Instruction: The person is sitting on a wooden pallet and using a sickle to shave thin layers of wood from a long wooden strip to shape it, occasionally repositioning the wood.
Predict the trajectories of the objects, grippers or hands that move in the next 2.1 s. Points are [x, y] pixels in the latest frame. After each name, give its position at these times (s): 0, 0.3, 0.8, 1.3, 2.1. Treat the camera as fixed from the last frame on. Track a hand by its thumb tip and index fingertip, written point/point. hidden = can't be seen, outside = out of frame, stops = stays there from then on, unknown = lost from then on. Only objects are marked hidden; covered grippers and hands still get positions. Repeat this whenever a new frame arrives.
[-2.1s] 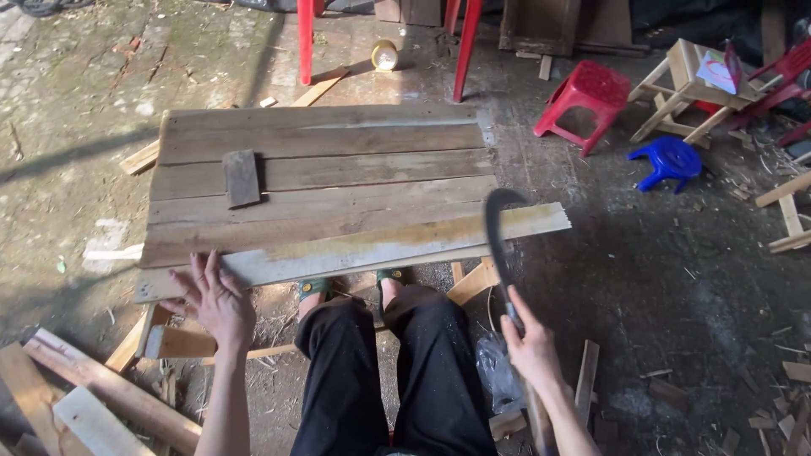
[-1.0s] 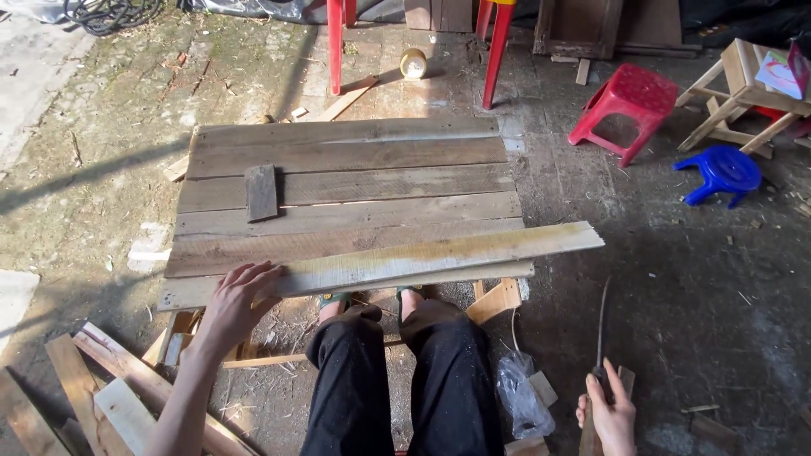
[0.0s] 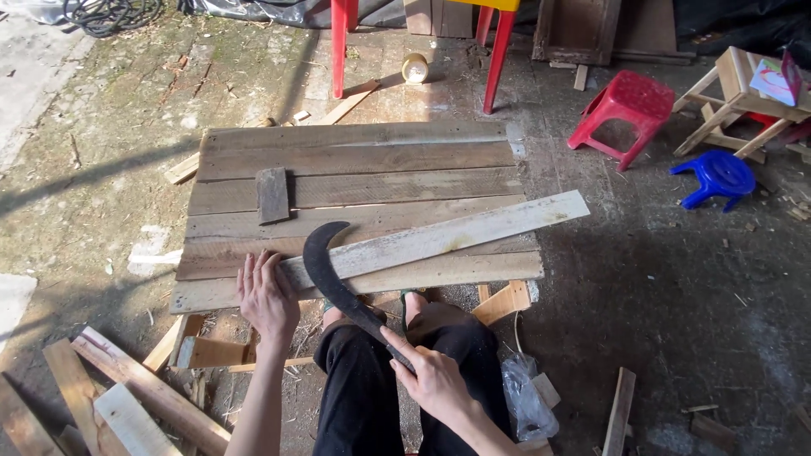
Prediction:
long-handled sickle: [395, 348] [478, 340] [490, 329] [595, 296] outside
left hand: [278, 268]/[280, 256] [279, 269]/[278, 255] [279, 271]/[279, 256] [278, 274]/[280, 260] [298, 267]/[288, 258]
right hand: [394, 363]/[384, 327] [472, 349]/[469, 316] [493, 334]/[492, 301] [590, 297]/[603, 278] outside

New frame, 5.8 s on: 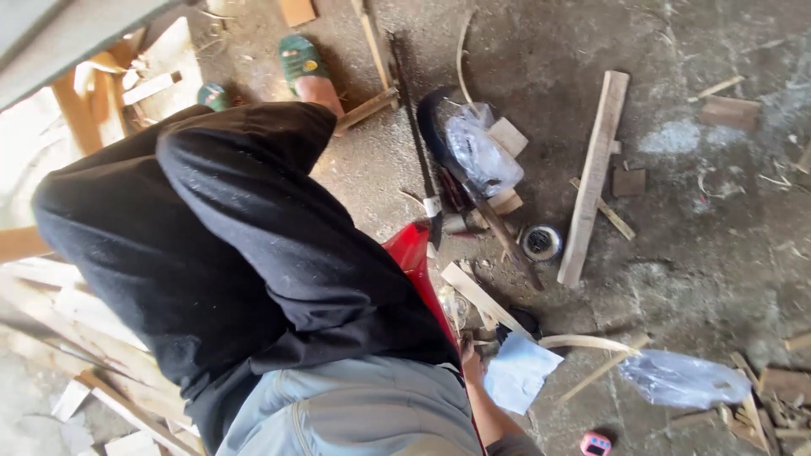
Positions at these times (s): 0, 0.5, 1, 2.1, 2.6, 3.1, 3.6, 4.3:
long whitish wooden plank: [63, 44] [63, 44] [63, 44] [63, 44] [63, 44] outside outside [25, 74]
brown wooden batten: hidden hidden [483, 363] [257, 180] [332, 36] [512, 65] [424, 13] [409, 28]
right hand: [451, 379]/[461, 368] [419, 385]/[427, 376] [488, 332]/[491, 335] [232, 253]/[287, 17] [361, 207]/[406, 148] [488, 178]/[486, 153] [399, 120]/[407, 115] [376, 130]/[418, 103]

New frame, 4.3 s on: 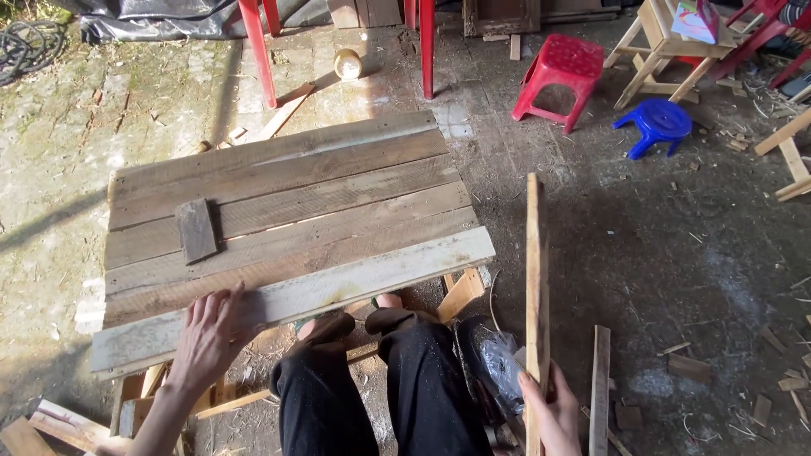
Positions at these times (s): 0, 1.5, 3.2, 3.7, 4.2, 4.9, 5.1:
long-handled sickle: [488, 399] [488, 399] [488, 399] [488, 399] [488, 399] [499, 412] [504, 410]
long whitish wooden plank: [298, 299] [267, 291] [289, 285] [328, 273] [327, 272] [331, 263] [322, 269]
brown wooden batten: [536, 323] [540, 320] [522, 443] outside outside stops
left hand: [259, 330]/[239, 282] [323, 299]/[351, 267] [351, 298]/[352, 260] [338, 300]/[350, 262] [343, 301]/[352, 261] stops
right hand: [522, 373]/[533, 356] [540, 304]/[522, 307] outside/[537, 442] unknown

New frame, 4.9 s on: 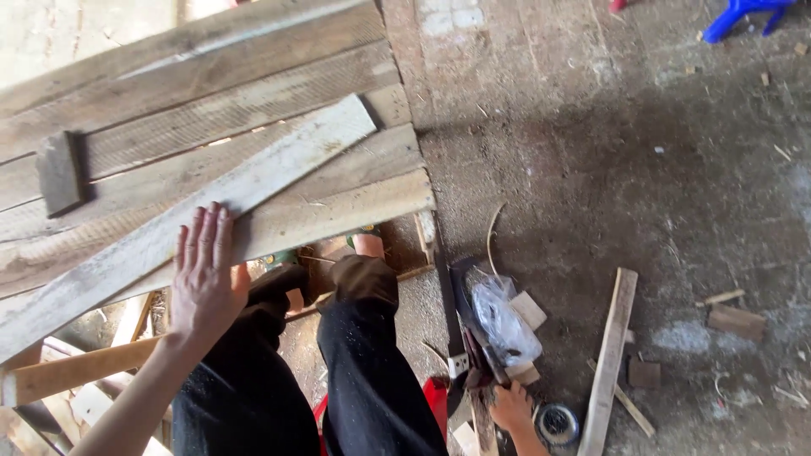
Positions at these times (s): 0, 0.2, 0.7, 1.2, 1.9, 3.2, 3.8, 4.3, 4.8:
long-handled sickle: [492, 361] [494, 362] [529, 335] [483, 275] [550, 286] [492, 284] [500, 299] [461, 370] [440, 394]
long whitish wooden plank: [184, 222] [175, 230] [142, 251] [124, 255] [131, 261] [127, 259] [132, 261] [144, 253] [166, 299]
left hand: [242, 263]/[227, 212] [239, 264]/[224, 218] [235, 248]/[244, 197] [222, 247]/[234, 201] [232, 244]/[244, 201] [222, 251]/[241, 200] [252, 256]/[242, 199] [155, 273]/[127, 235] [174, 322]/[149, 283]
right hand: [489, 405]/[496, 392] [505, 391]/[495, 396] [518, 373]/[539, 328] [466, 320]/[490, 266] [520, 313]/[530, 289] [485, 341]/[513, 271] [454, 390]/[518, 311] [422, 395]/[429, 369] [401, 428]/[411, 400]

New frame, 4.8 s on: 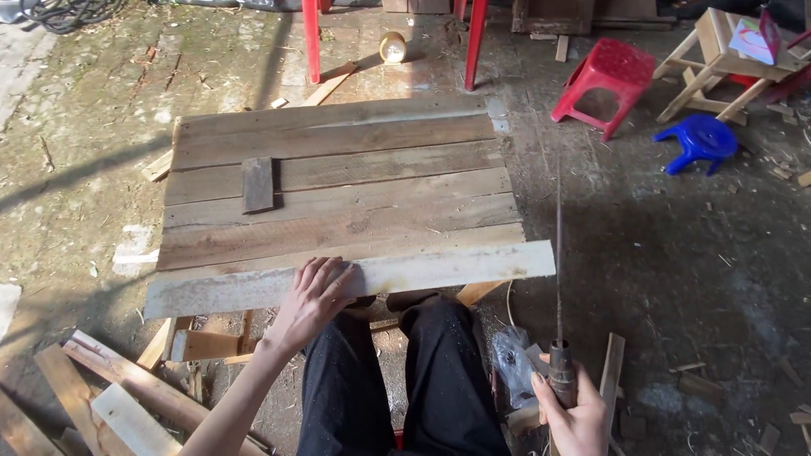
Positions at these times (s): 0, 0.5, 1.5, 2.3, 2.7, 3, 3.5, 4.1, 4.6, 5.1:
long-handled sickle: [560, 358] [574, 364] [540, 263] [543, 257] [547, 249] [543, 253] [541, 248] [543, 250] [539, 245] [540, 242]
long whitish wooden plank: [355, 279] [345, 293] [352, 293] [351, 293] [349, 293] [346, 295] [347, 293] [351, 293] stops
left hand: [351, 298]/[351, 264] [352, 311]/[353, 282] [163, 307]/[153, 299] [159, 295]/[160, 299] [156, 300]/[160, 301] [152, 299]/[161, 303] [148, 300]/[155, 305] [148, 299]/[144, 310] [149, 299]/[152, 309] [150, 299]/[153, 309]
right hand: [535, 379]/[539, 362] [548, 380]/[550, 366] [520, 272]/[524, 274] [522, 261]/[528, 265] [526, 262]/[533, 263] [525, 262]/[531, 258] [522, 260]/[527, 257] [524, 261]/[531, 257] [524, 254]/[528, 254] [523, 252]/[528, 251]

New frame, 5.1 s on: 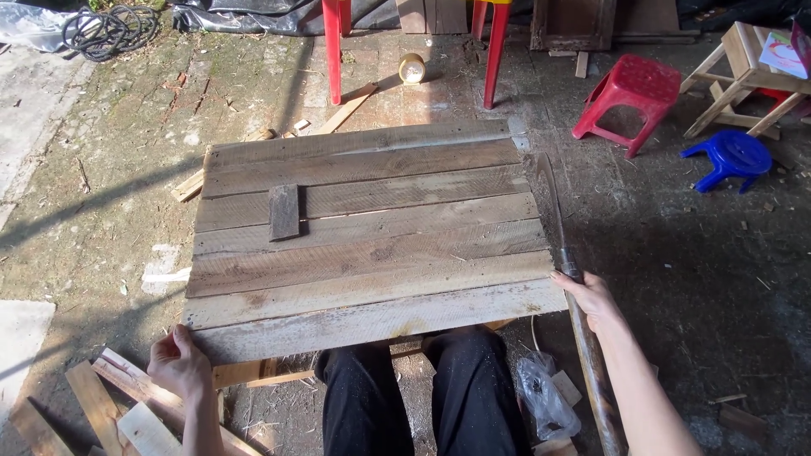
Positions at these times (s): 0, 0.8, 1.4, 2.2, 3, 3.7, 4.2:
long-handled sickle: [569, 267] [567, 266] [564, 266] [577, 295] [582, 289] [580, 287] [571, 289]
left hand: [180, 323]/[183, 333] [179, 325]/[181, 335] [184, 322]/[193, 327] [185, 342]/[179, 329] [190, 346]/[182, 326] [189, 354]/[184, 330] [186, 357]/[181, 329]
right hand: [552, 277]/[556, 277] [552, 278]/[555, 277] [552, 277]/[568, 277] [559, 306]/[560, 293] [562, 299]/[564, 286] [562, 294]/[563, 284] [553, 300]/[557, 281]

